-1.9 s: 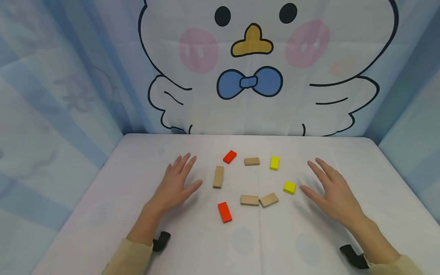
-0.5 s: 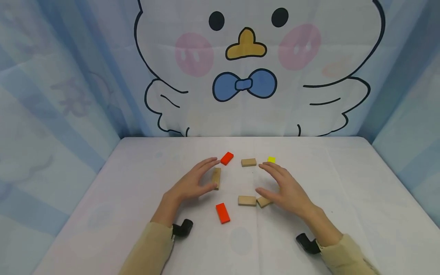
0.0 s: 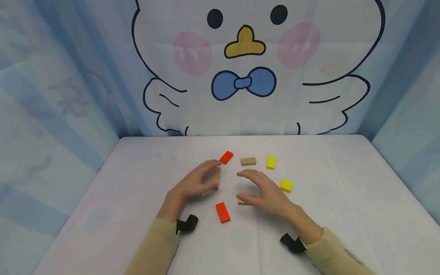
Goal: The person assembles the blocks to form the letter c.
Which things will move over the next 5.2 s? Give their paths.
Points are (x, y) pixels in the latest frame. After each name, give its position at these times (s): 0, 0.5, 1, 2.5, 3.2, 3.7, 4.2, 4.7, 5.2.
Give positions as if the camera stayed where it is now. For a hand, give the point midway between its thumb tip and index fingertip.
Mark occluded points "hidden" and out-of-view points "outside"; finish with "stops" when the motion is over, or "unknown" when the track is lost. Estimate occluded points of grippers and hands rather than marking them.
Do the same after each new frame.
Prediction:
red rectangular block: (223, 212) (223, 212) (222, 211) (227, 197) stops
right hand: (239, 185) (223, 198) (219, 210) (229, 200) (229, 197) (228, 197) (231, 195) (242, 195) (248, 199)

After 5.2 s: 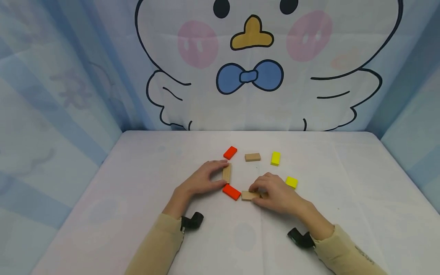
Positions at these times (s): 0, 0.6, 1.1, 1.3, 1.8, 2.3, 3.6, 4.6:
plain wooden block: (273, 193) (273, 193) (273, 193) (273, 193) (273, 193) (273, 193) (267, 199) (265, 200)

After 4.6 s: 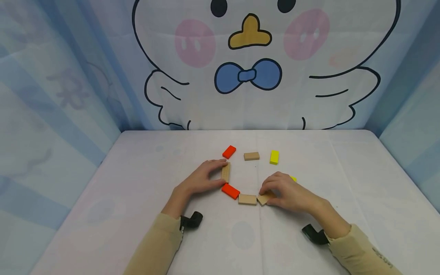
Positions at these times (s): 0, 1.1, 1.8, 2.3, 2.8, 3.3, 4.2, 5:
yellow square block: (294, 180) (289, 182) (284, 185) (278, 187) (276, 187) stops
right hand: (265, 199) (289, 183) (285, 186) (279, 189) (277, 189) (276, 188) (275, 188) (276, 184)

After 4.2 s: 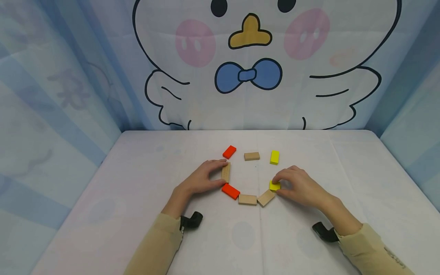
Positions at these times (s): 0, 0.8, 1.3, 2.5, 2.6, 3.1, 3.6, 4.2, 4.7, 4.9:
right hand: (275, 188) (277, 184) (273, 170) (239, 148) (237, 147) (230, 150) (231, 152) (231, 154) stops

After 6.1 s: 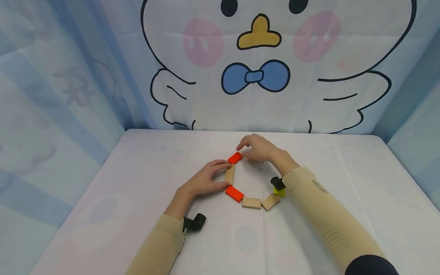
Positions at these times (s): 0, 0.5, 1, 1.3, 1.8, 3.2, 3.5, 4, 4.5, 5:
plain wooden block: (256, 160) (256, 160) hidden hidden hidden (256, 159) (255, 159) (253, 154) (250, 153) (249, 153)
right hand: (241, 153) (254, 157) (243, 156) (241, 158) (242, 158) (256, 159) (255, 158) (252, 154) (250, 153) (249, 154)

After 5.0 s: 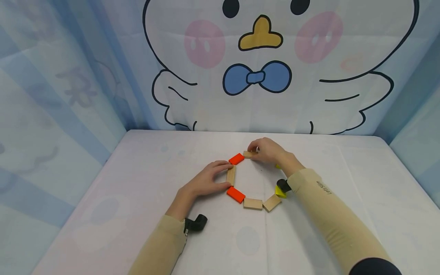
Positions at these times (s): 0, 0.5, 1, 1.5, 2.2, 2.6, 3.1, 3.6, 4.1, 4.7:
yellow rectangular block: (278, 167) (278, 167) (278, 167) (278, 167) (278, 167) (281, 160) (279, 158) (276, 158) (275, 156) (269, 154)
right hand: (250, 155) (250, 155) (252, 153) (263, 150) (274, 156) (279, 160) (278, 159) (277, 157) (275, 158) (270, 157)

